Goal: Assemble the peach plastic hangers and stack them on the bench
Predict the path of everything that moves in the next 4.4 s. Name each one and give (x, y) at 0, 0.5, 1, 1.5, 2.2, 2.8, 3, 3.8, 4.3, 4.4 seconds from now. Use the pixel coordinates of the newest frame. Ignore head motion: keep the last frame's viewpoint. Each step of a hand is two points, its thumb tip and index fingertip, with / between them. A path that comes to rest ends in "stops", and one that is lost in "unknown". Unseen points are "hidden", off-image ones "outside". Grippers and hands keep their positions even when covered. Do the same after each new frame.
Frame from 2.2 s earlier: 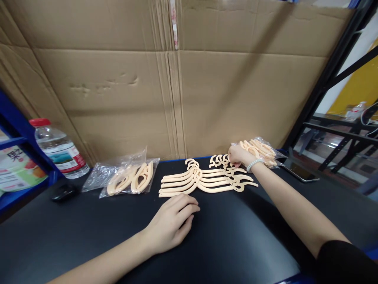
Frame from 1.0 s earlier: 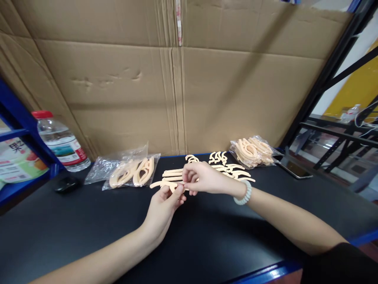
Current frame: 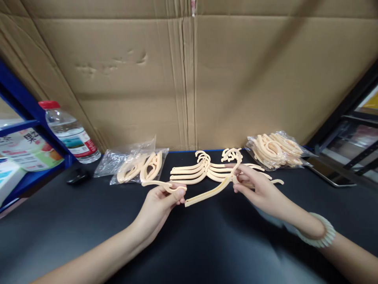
peach plastic hanger body: (230, 178) (239, 178) (238, 184) (236, 193) (227, 188) (222, 199) (219, 201) (216, 195) (215, 192) (215, 192)
curved peach hanger end piece: (164, 186) (167, 178) (171, 180) (170, 184) (167, 204) (163, 200) (161, 201) (160, 197) stops
left hand: (186, 189)/(183, 190) (181, 186)/(178, 190) (185, 191)/(180, 195) (188, 194)/(177, 198) (207, 263)/(223, 264) (203, 250)/(212, 222) (203, 250)/(211, 218) (203, 247)/(208, 210) (201, 241)/(207, 206) (201, 241)/(207, 207)
right hand: (234, 184)/(231, 179) (237, 181)/(233, 180) (238, 187)/(234, 190) (234, 194)/(229, 198) (227, 185)/(230, 188) (222, 196)/(219, 182) (222, 199)/(218, 189) (226, 195)/(218, 181) (225, 194)/(218, 184) (227, 189)/(220, 183)

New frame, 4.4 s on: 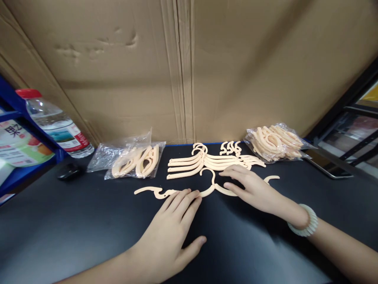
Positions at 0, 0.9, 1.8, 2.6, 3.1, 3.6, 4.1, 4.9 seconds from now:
peach plastic hanger body: (203, 165) (203, 165) (203, 165) (203, 165) (232, 154) (237, 163) stops
curved peach hanger end piece: (237, 148) (237, 150) (204, 174) (174, 192) (150, 176) (159, 174) (160, 174) (156, 170)
left hand: (199, 235)/(205, 200) (202, 253)/(217, 233) (200, 219)/(208, 204) (197, 201)/(187, 204) (174, 179)/(171, 179) (177, 185)/(172, 186) (178, 185)/(175, 188) (176, 180)/(171, 183)
right hand: (226, 182)/(219, 176) (241, 149)/(234, 151) (221, 175)/(223, 174) (222, 169)/(225, 171) (242, 166)/(233, 164) (246, 168)/(237, 168) (245, 168)/(237, 167) (247, 173)/(239, 170)

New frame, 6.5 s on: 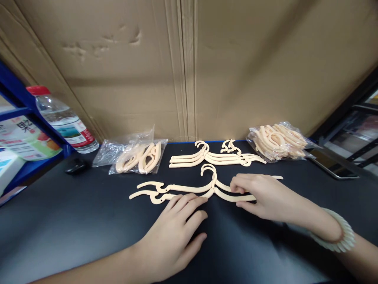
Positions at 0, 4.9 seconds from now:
left hand: (200, 231)/(209, 222) (203, 270)/(220, 275)
right hand: (242, 198)/(240, 197) (235, 148)/(235, 149)

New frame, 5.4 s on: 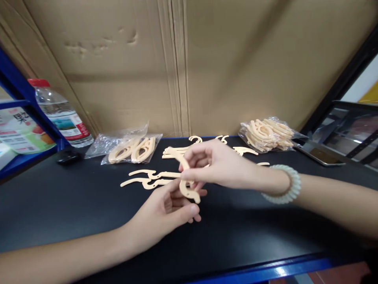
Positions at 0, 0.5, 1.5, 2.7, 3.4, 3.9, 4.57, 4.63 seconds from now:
peach plastic hanger body: (200, 148) (198, 149) (234, 158) (237, 182) (236, 192) stops
curved peach hanger end piece: (185, 174) (172, 174) (144, 174) (151, 193) (150, 194) (147, 196) stops
left hand: (199, 205)/(200, 192) (189, 189)/(185, 192) (162, 179)/(156, 186) (169, 202)/(166, 207) (169, 210)/(163, 216) (167, 211)/(157, 219) (165, 209)/(160, 214) (165, 209)/(162, 215)
right hand: (179, 176)/(186, 172) (207, 150)/(204, 152) (237, 171)/(238, 178) (243, 183)/(243, 196) (242, 192)/(229, 199) (240, 196)/(231, 199) (243, 194)/(249, 210) (243, 194)/(249, 210)

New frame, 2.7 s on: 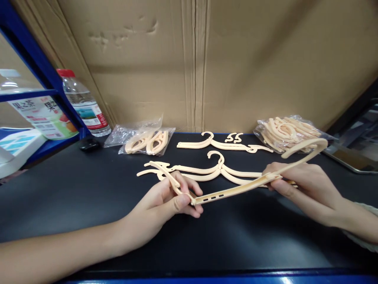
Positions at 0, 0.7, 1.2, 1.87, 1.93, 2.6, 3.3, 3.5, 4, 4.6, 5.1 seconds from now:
peach plastic hanger body: (267, 178) (267, 189) (267, 189) (268, 186) (269, 186) (269, 191) (269, 186) (271, 186) stops
curved peach hanger end piece: (174, 182) (172, 183) (171, 184) (168, 183) (169, 183) (169, 178) (172, 165) (174, 165) (184, 167) (173, 172) (172, 172)
left hand: (193, 193)/(188, 197) (193, 200)/(184, 206) (192, 201)/(180, 208) (191, 199)/(184, 204) (191, 199)/(185, 204) (191, 199)/(179, 201) (189, 185)/(183, 188) (191, 185)/(183, 191) (195, 188)/(188, 191) stops
right hand: (272, 180)/(270, 194) (272, 189)/(258, 195) (270, 193)/(261, 196) (275, 191)/(281, 210) (274, 191)/(281, 209) (272, 192)/(265, 197) (274, 191)/(267, 199) (275, 190)/(267, 198) stops

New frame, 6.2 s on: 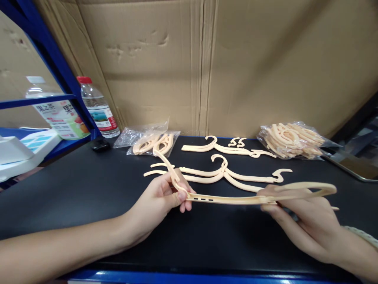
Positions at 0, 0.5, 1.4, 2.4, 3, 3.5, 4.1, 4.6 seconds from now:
peach plastic hanger body: (267, 200) (265, 168) (229, 179) (233, 171) stops
curved peach hanger end piece: (242, 143) (242, 143) (242, 143) (242, 143) (242, 143) (242, 141) (244, 136) (206, 180)
left hand: (196, 193)/(186, 196) (207, 222)/(193, 227) (199, 216)/(208, 198) (198, 209)/(210, 186) (197, 210)/(214, 201) (210, 200)/(214, 204) (208, 199)/(213, 200) (220, 192)/(218, 180)
right hand: (271, 202)/(260, 205) (264, 177)/(265, 183) (241, 195)/(234, 172) (245, 180)/(231, 165) (259, 149)/(250, 148) (244, 142)/(239, 144) (252, 135)/(249, 137) (223, 183)/(225, 185)

